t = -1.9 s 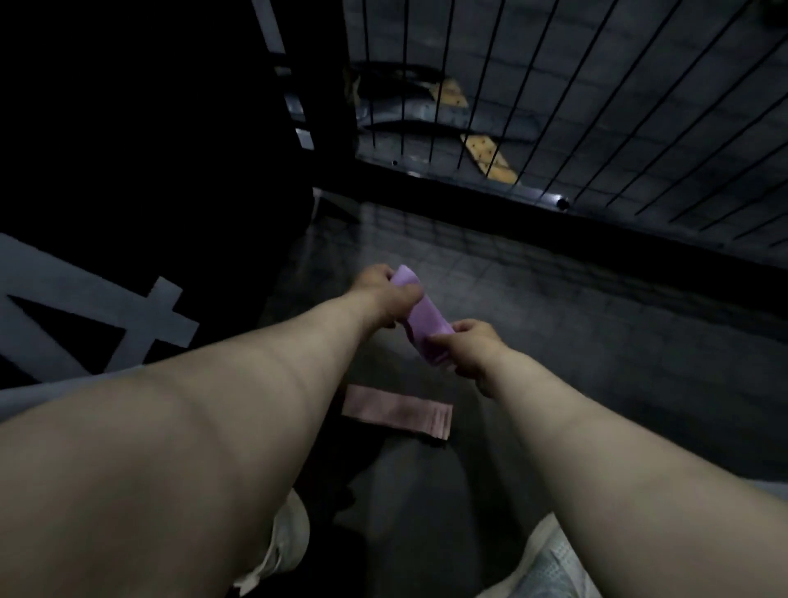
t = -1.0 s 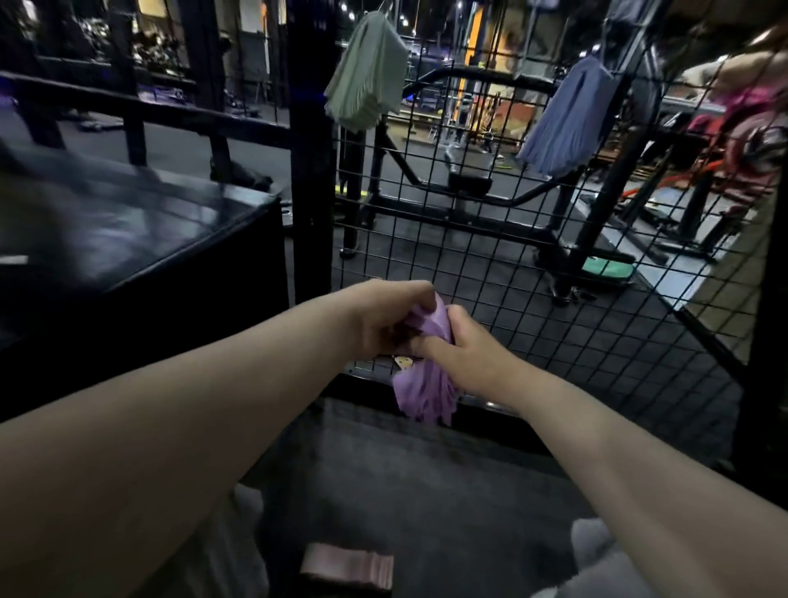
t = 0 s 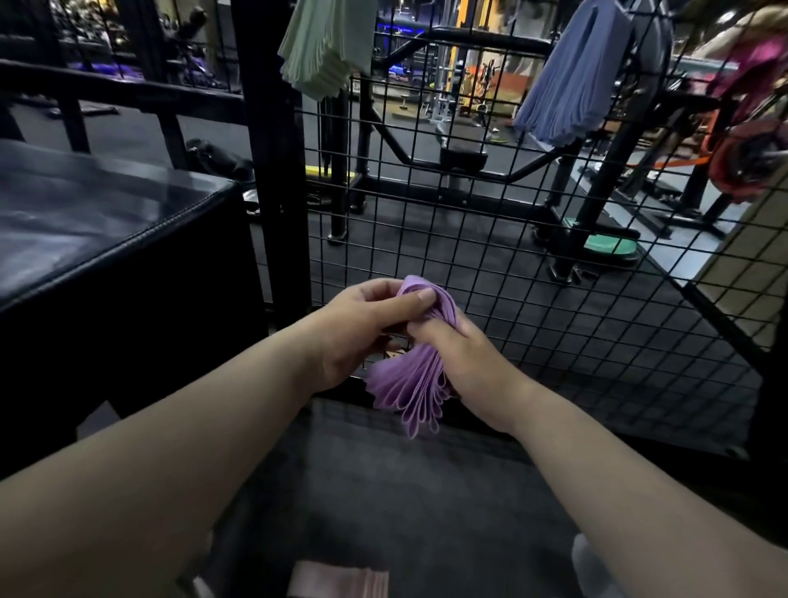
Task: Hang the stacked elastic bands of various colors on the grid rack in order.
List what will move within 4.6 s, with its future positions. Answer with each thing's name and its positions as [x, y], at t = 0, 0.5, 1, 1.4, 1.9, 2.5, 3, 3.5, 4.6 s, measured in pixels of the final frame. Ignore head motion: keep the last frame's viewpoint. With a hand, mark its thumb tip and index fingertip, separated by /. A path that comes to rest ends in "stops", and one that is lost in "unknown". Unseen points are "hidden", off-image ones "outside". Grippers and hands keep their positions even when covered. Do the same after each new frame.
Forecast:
bundle of purple elastic bands: [419, 361] [433, 359] [425, 361] [431, 356] [435, 351] [437, 334] [441, 350] [457, 373] [437, 359]
left hand: [433, 300]/[432, 301] [426, 319]/[438, 306] [428, 294]/[443, 304] [435, 286]/[450, 295] [427, 281]/[446, 297] [422, 293]/[440, 287] [426, 297]/[439, 271] [446, 342]/[452, 287] [434, 379]/[433, 323]
right hand: [406, 319]/[395, 303] [422, 327]/[420, 323] [404, 336]/[408, 311] [408, 325]/[419, 310] [425, 313]/[420, 303] [432, 316]/[430, 310] [461, 274]/[415, 314] [455, 292]/[431, 316] [445, 382]/[437, 331]

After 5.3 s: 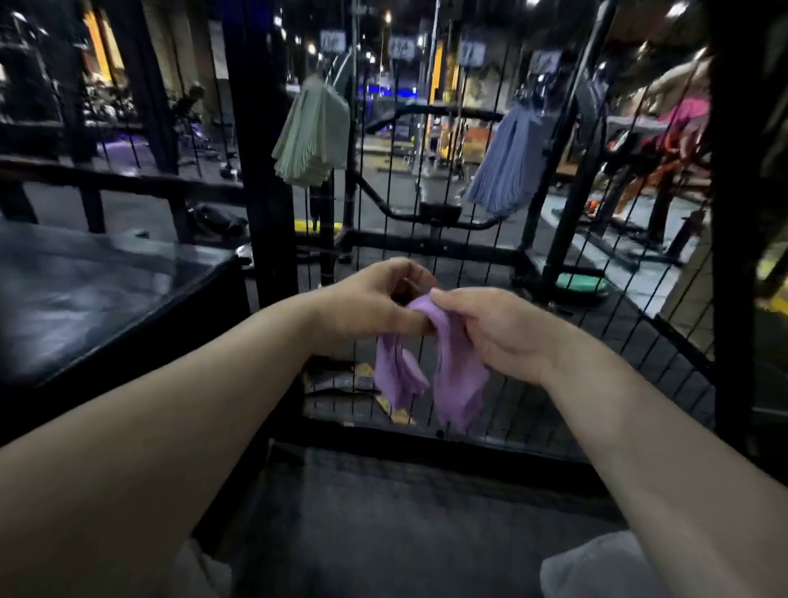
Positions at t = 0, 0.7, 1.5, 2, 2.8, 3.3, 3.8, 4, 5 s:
bundle of purple elastic bands: [441, 355] [438, 224] [440, 174] [442, 165] [446, 135] [439, 157] [439, 172] [440, 173] [449, 174]
left hand: [432, 334]/[435, 298] [458, 184]/[457, 164] [461, 124]/[451, 104] [448, 128]/[447, 111] [435, 73]/[433, 80] [452, 107]/[429, 114] [445, 129]/[437, 136] [442, 133]/[439, 135] [440, 183]/[439, 160]
right hand: [432, 299]/[412, 324] [455, 149]/[438, 182] [455, 86]/[460, 110] [443, 97]/[457, 115] [455, 81]/[462, 82] [458, 124]/[478, 109] [459, 140]/[463, 132] [457, 139]/[462, 132] [438, 178]/[447, 176]

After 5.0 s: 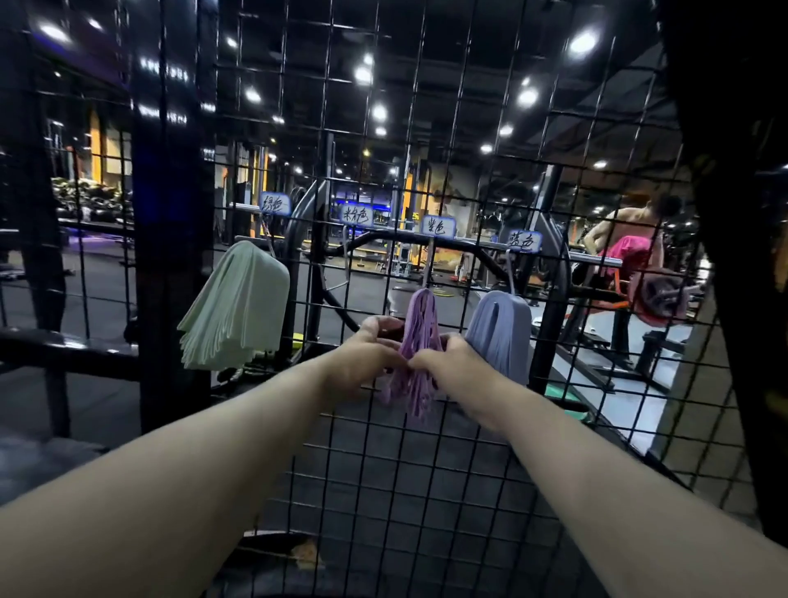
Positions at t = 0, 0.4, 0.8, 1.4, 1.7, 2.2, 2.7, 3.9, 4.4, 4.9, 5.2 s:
left hand: [408, 363]/[406, 327] [416, 341]/[429, 352] [420, 348]/[433, 351] [421, 352]/[432, 357] [414, 349]/[426, 362] [389, 367]/[396, 364] [380, 365]/[391, 374] [419, 296]/[430, 309] [409, 344]/[415, 339] [407, 393]/[421, 359] [392, 404]/[427, 365]
right hand: [404, 358]/[417, 348] [406, 358]/[413, 349] [402, 366]/[411, 349] [410, 357]/[413, 350] [416, 366]/[418, 362] [419, 413]/[407, 406] [429, 367]/[441, 375] [425, 309]/[421, 308] [421, 345]/[428, 340] [396, 357]/[421, 358] [397, 366]/[419, 357]

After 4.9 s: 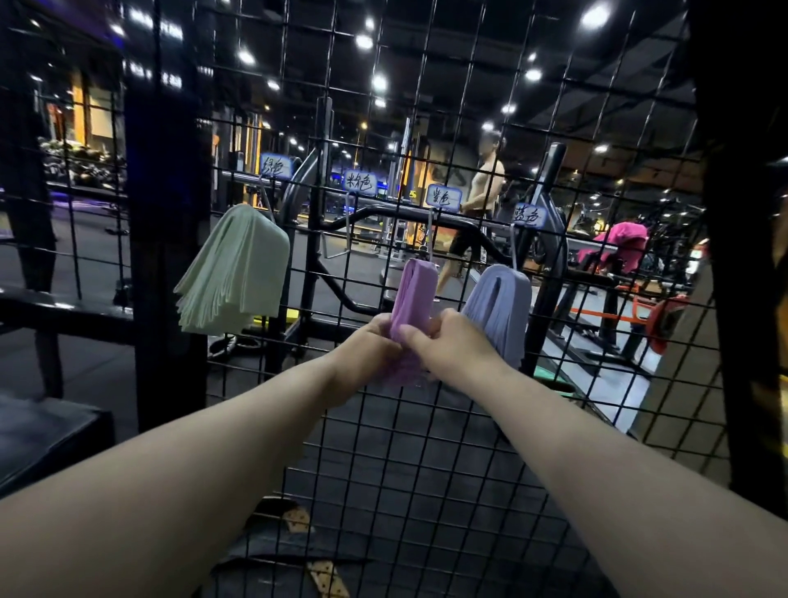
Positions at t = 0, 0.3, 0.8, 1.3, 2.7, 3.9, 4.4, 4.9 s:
left hand: [406, 364]/[420, 331] [391, 374]/[426, 337] [381, 361]/[404, 342] [362, 351]/[374, 358] [375, 359]/[382, 359] [383, 354]/[383, 358] [367, 355]/[384, 353] [378, 362]/[397, 356]
right hand: [396, 327]/[420, 330] [397, 336]/[419, 329] [408, 348]/[422, 347] [412, 351]/[393, 364] [411, 360]/[402, 358] stops

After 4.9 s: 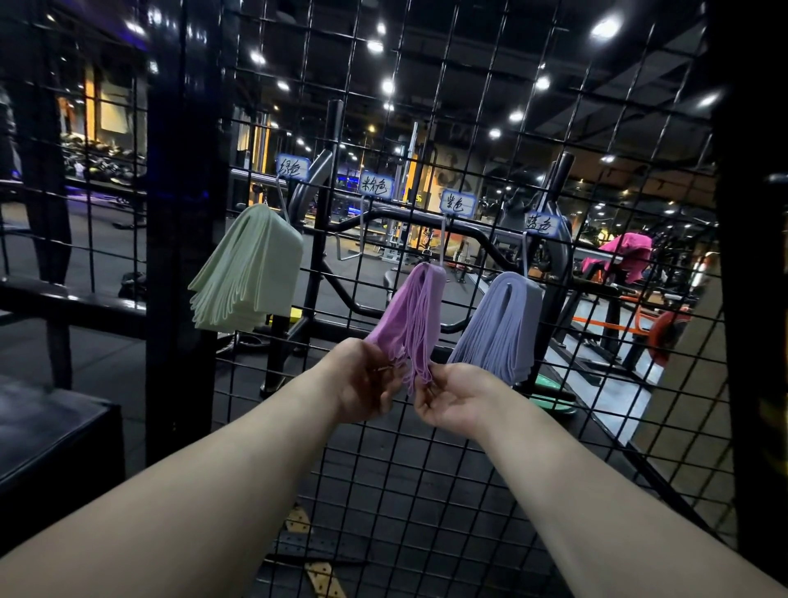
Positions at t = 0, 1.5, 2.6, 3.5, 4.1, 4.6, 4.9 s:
left hand: [388, 364]/[406, 360] [404, 364]/[410, 369] [400, 346]/[403, 350] [389, 361]/[402, 355] [388, 365]/[401, 360] [389, 360]/[400, 357] [391, 356]/[398, 358]
right hand: [419, 365]/[413, 361] [415, 367]/[412, 362] [412, 362]/[406, 360] [412, 351]/[402, 358] [428, 345]/[398, 366] [424, 338]/[404, 359] [416, 348]/[407, 351]

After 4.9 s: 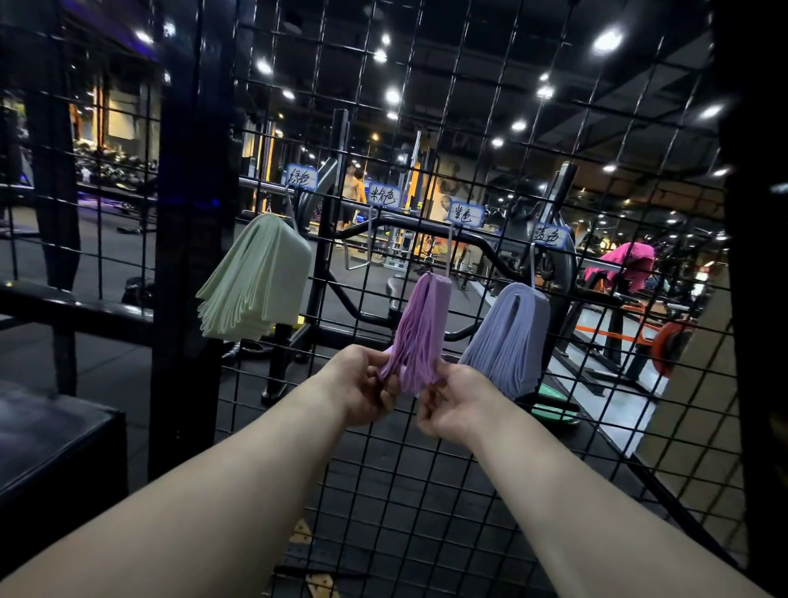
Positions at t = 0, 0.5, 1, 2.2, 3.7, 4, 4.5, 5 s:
left hand: [397, 367]/[404, 369] [389, 360]/[392, 369] [389, 362]/[394, 370] [401, 388]/[403, 388] [423, 294]/[436, 287] [424, 314]/[428, 310] [380, 404]/[380, 407] outside
right hand: [422, 359]/[414, 361] [421, 359]/[418, 361] [426, 361]/[420, 360] [412, 393]/[405, 381] [434, 291]/[444, 304] [431, 321]/[434, 342] [428, 419]/[434, 445] outside

